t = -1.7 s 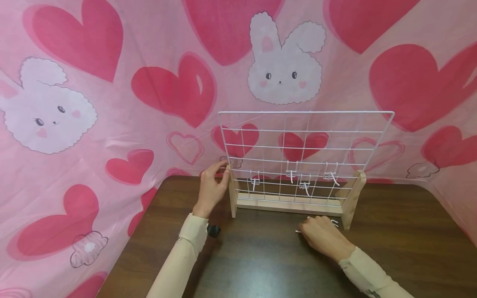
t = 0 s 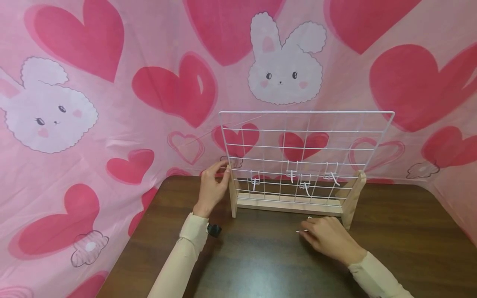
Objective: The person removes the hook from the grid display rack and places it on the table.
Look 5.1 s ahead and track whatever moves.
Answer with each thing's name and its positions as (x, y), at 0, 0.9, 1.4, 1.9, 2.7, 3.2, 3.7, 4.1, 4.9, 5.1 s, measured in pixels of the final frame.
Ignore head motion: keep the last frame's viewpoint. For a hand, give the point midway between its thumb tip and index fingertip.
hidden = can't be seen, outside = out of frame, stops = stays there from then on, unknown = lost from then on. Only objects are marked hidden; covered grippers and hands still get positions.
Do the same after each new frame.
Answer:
right hand: (305, 235) (307, 226) (310, 220) (318, 210) (328, 199) (335, 195) (337, 191) (338, 185) stops

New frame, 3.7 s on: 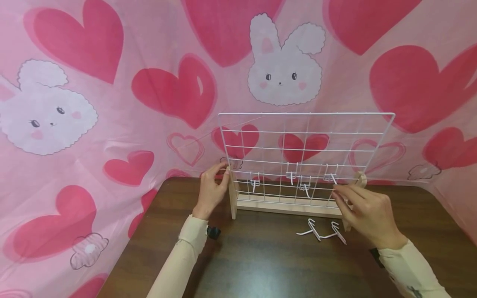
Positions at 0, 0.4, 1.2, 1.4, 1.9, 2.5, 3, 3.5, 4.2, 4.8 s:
white wire hook: (331, 175) (331, 175) (331, 175) (330, 175) (330, 174) (330, 175) (330, 175) (331, 173) (330, 173) (320, 179)
right hand: (337, 193) (338, 186) (337, 185) (337, 185) (336, 185) (335, 185) (336, 182) (339, 178) (338, 181) (328, 187)

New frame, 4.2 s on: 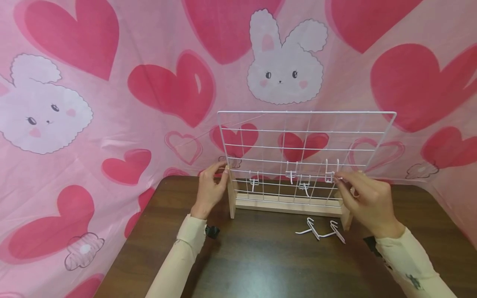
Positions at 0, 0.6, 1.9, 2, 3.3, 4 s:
white wire hook: (331, 173) (321, 179) (298, 189) (297, 190) (290, 204) (289, 212)
right hand: (339, 181) (329, 187) (304, 197) (303, 197) (294, 210) (291, 215)

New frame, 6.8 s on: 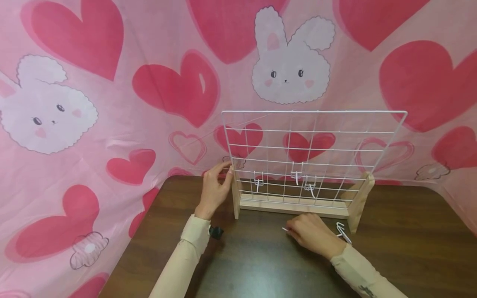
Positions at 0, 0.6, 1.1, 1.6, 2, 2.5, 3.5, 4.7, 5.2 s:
white wire hook: (287, 230) (287, 235) (285, 238) (299, 232) stops
right hand: (291, 235) (292, 240) (289, 239) (287, 240) (284, 234) (285, 221) (291, 204) (301, 190) (298, 185)

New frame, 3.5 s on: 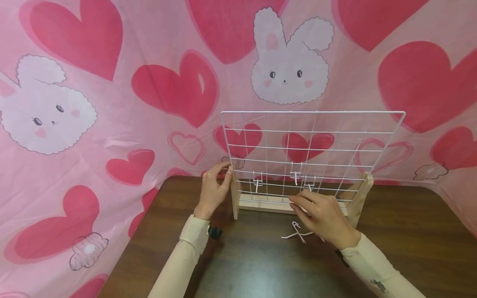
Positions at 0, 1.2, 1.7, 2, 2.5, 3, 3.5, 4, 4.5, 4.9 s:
right hand: (290, 204) (300, 190) (297, 185) (297, 184) (296, 184) (295, 185) (295, 184) (296, 186) (298, 184) (298, 181)

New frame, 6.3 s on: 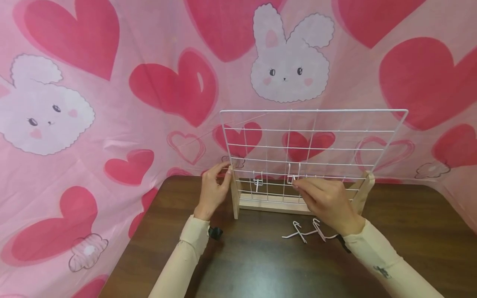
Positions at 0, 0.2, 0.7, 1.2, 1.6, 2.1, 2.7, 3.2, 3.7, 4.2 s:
white wire hook: (294, 175) (291, 180) (290, 187) (287, 194) (285, 199) (284, 205) (282, 210) (280, 217) (280, 222) (280, 227)
right hand: (296, 187) (294, 191) (291, 199) (288, 204) (287, 210) (285, 215) (282, 219) (280, 225) (281, 229) (280, 234)

